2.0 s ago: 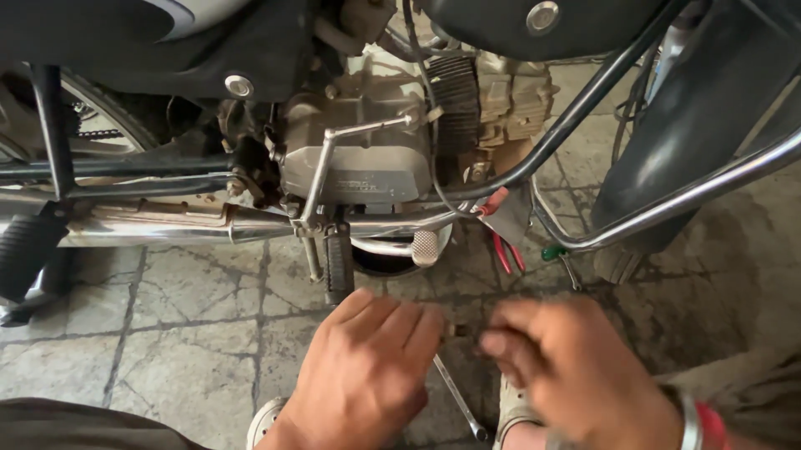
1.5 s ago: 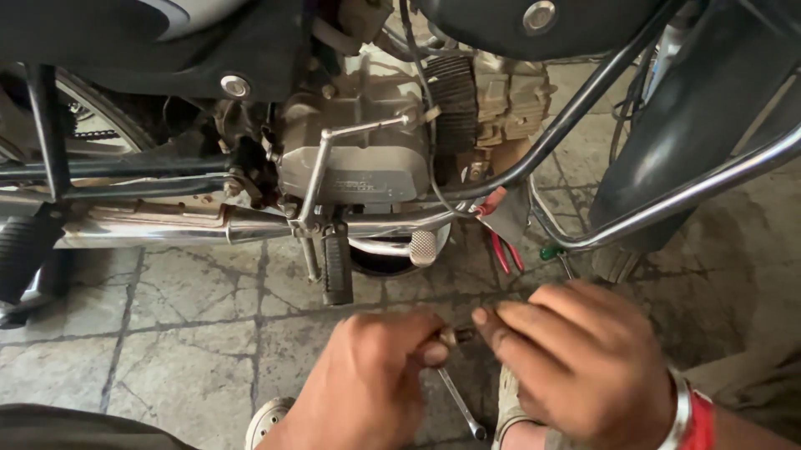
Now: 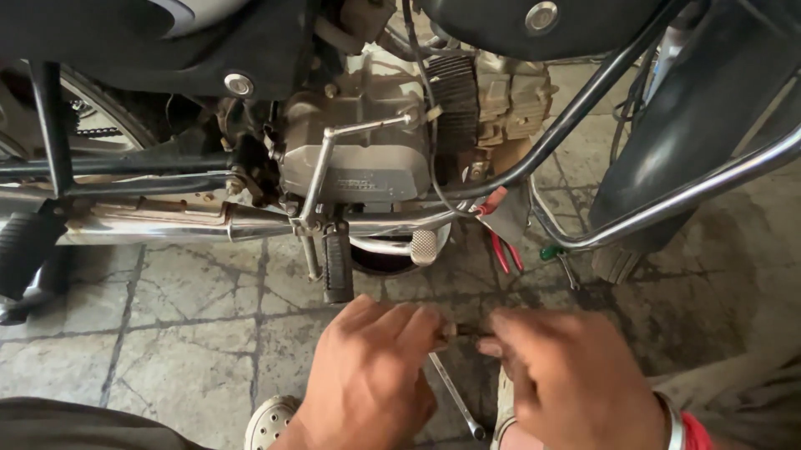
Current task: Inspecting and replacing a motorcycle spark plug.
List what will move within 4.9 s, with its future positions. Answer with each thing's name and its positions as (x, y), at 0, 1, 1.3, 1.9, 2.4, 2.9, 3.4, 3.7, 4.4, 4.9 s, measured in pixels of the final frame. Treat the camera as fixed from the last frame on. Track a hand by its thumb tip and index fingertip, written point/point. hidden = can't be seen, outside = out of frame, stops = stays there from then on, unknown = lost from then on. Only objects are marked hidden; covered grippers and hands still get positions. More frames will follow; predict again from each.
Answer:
spark plug: (456, 330) (458, 326) (466, 339) (471, 350) (475, 344) (472, 349) (473, 372) (472, 351) (463, 329) (469, 329)
small wire cleaning brush: (482, 333) (483, 326) (488, 341) (489, 346) (498, 344) (495, 349) (521, 290) (540, 246) (497, 321) (499, 319)
left hand: (423, 367)/(429, 330) (418, 354)/(430, 342) (431, 356)/(428, 343) (456, 369)/(446, 359) (442, 364)/(446, 347) (431, 375)/(443, 349) (458, 383)/(449, 391) (461, 371)/(459, 416) (457, 337)/(443, 371) (454, 340)/(467, 343)
right hand: (518, 354)/(499, 333) (529, 339)/(497, 310) (494, 348)/(499, 359) (522, 376)/(507, 332) (504, 360)/(506, 365) (526, 362)/(505, 343) (506, 358)/(489, 328) (551, 254)/(554, 238) (528, 327)/(520, 301) (547, 316)/(525, 298)

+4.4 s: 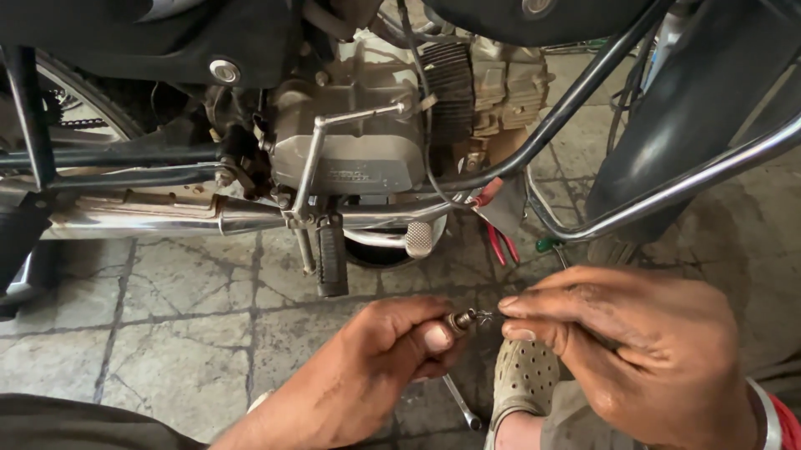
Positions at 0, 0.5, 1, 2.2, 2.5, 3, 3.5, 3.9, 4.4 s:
spark plug: (458, 323) (465, 323) (460, 331) (430, 287) (437, 291) (413, 270) (323, 259) (326, 256) (332, 255)
small wire cleaning brush: (493, 315) (495, 313) (488, 331) (514, 274) (509, 313) (504, 249) hidden hidden hidden
left hand: (452, 331)/(437, 366) (449, 334)/(462, 337) (418, 366)/(428, 341) (433, 314)/(445, 331) (430, 311)/(439, 335) (399, 298)/(425, 297) (319, 261)/(307, 269) (325, 260)/(312, 267) (325, 252)/(308, 255)
right hand: (524, 321)/(517, 295) (544, 310)/(521, 291) (510, 347)/(506, 330) (536, 291)/(523, 273) (556, 363)/(525, 309) (516, 268)/(515, 255) (409, 361)/(410, 355) (355, 292)/(356, 279) (364, 273)/(361, 265)

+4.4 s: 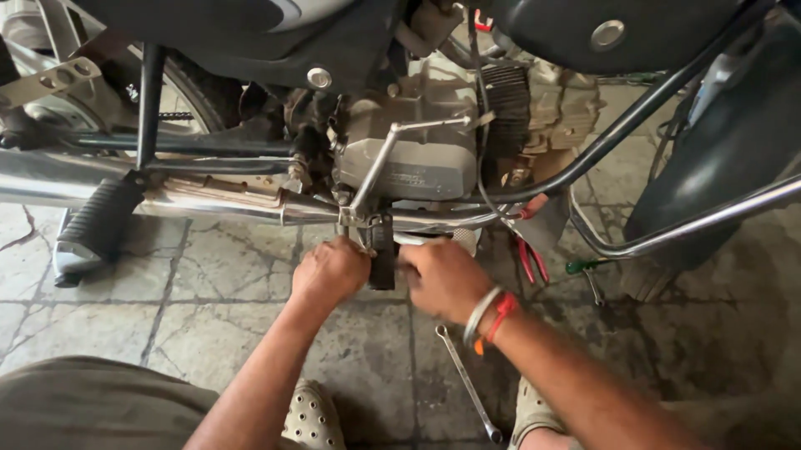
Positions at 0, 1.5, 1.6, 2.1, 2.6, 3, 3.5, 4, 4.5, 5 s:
left hand: (365, 249)/(347, 250) (372, 272)/(367, 268) (372, 272)/(369, 270) (379, 262)/(365, 263) (362, 256)/(346, 260) (363, 252)/(350, 259) (342, 269)/(349, 265) (368, 250)/(348, 251) (373, 255)/(360, 258) (376, 257)/(361, 263)
right hand: (406, 272)/(403, 264) (404, 271)/(402, 260) (413, 292)/(406, 276) (413, 285)/(412, 279) (401, 273)/(402, 265) (391, 259)/(395, 249) (398, 276)/(400, 261) (413, 285)/(406, 267) (404, 288)/(402, 270) (415, 266)/(412, 257)

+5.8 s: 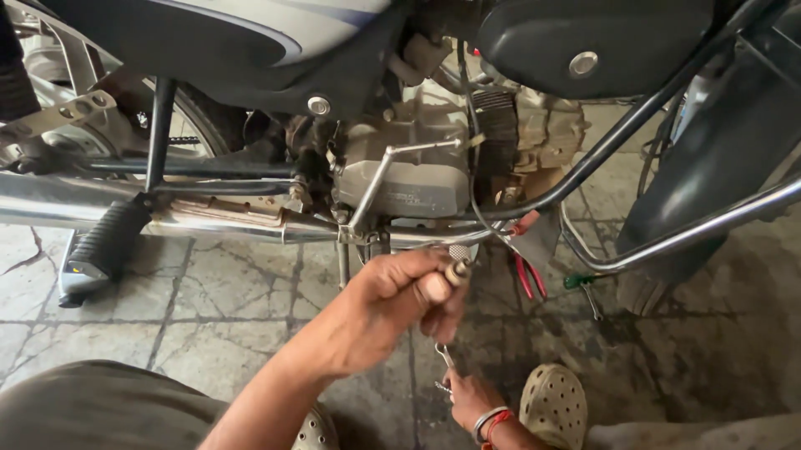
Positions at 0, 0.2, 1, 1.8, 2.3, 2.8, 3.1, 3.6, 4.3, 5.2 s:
spark plug: (457, 271) (476, 285) hidden (362, 252) (364, 252) (364, 251) (367, 249) hidden hidden hidden
small wire cleaning brush: (443, 387) (439, 383) hidden (393, 246) hidden hidden hidden hidden hidden hidden
left hand: (449, 279)/(455, 304) (468, 293)/(477, 317) (449, 355)/(445, 346) (358, 252)/(350, 255) (359, 256)/(350, 253) (354, 251)/(347, 253) (359, 250)/(348, 254) (359, 251)/(347, 249) (360, 251)/(345, 250) (368, 255)/(354, 255)
right hand: (456, 396)/(449, 380) (451, 393)/(446, 379) (448, 388)/(442, 379) (412, 255)/(407, 245) (397, 271)/(396, 262) (395, 267)/(390, 255) (398, 274)/(398, 267) (394, 259)/(395, 253) (391, 253)/(388, 248) (400, 277)/(395, 257)

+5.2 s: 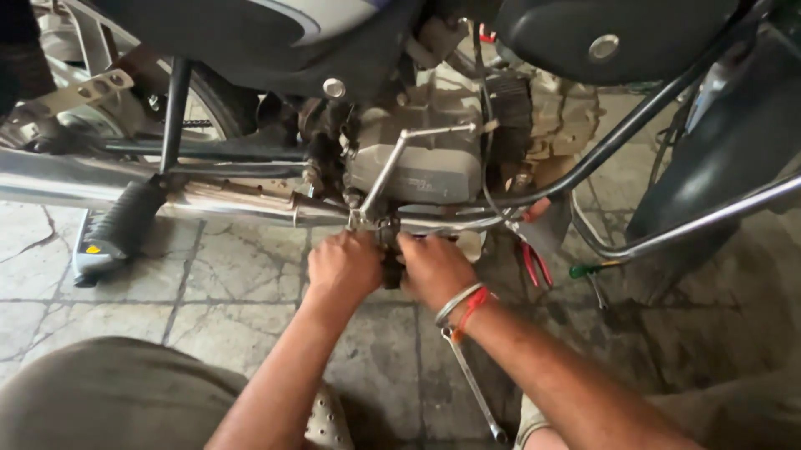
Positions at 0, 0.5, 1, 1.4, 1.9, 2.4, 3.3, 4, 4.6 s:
spark plug: hidden hidden hidden hidden hidden (432, 244) (485, 301) (449, 214) (540, 201)
small wire cleaning brush: hidden hidden hidden hidden hidden (427, 319) hidden (471, 245) (489, 245)
left hand: (378, 251)/(364, 250) (379, 258)/(363, 254) (376, 265)/(372, 265) (377, 263)/(373, 262) (371, 260)/(364, 261) (432, 257)/(440, 271) (469, 339)/(478, 324) (467, 227)/(473, 235) (513, 244)/(495, 228)
right hand: (410, 274)/(406, 253) (410, 274)/(408, 253) (410, 282)/(404, 262) (403, 274)/(407, 260) (416, 285)/(413, 278) (436, 330)/(428, 319) (415, 404)/(411, 394) (486, 258)/(476, 255) (563, 218)/(553, 211)

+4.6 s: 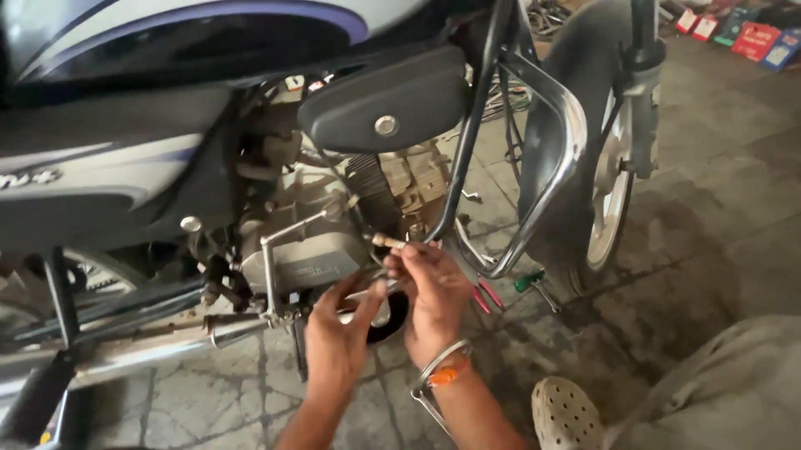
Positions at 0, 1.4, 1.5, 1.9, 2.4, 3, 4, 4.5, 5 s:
spark plug: (389, 243) (423, 184) (419, 183) (418, 180) (418, 180) (416, 180) (411, 183) hidden hidden
left hand: (378, 288)/(368, 276) (351, 317)/(341, 320) (351, 317)/(341, 320) stops
right hand: (411, 251)/(406, 246) (426, 184)/(423, 183) (424, 182)/(419, 186) (421, 183)/(419, 188) (420, 183)/(421, 177) (415, 181)/(421, 189) (418, 180)/(420, 184) (417, 177)/(419, 184) (413, 179)/(416, 194)

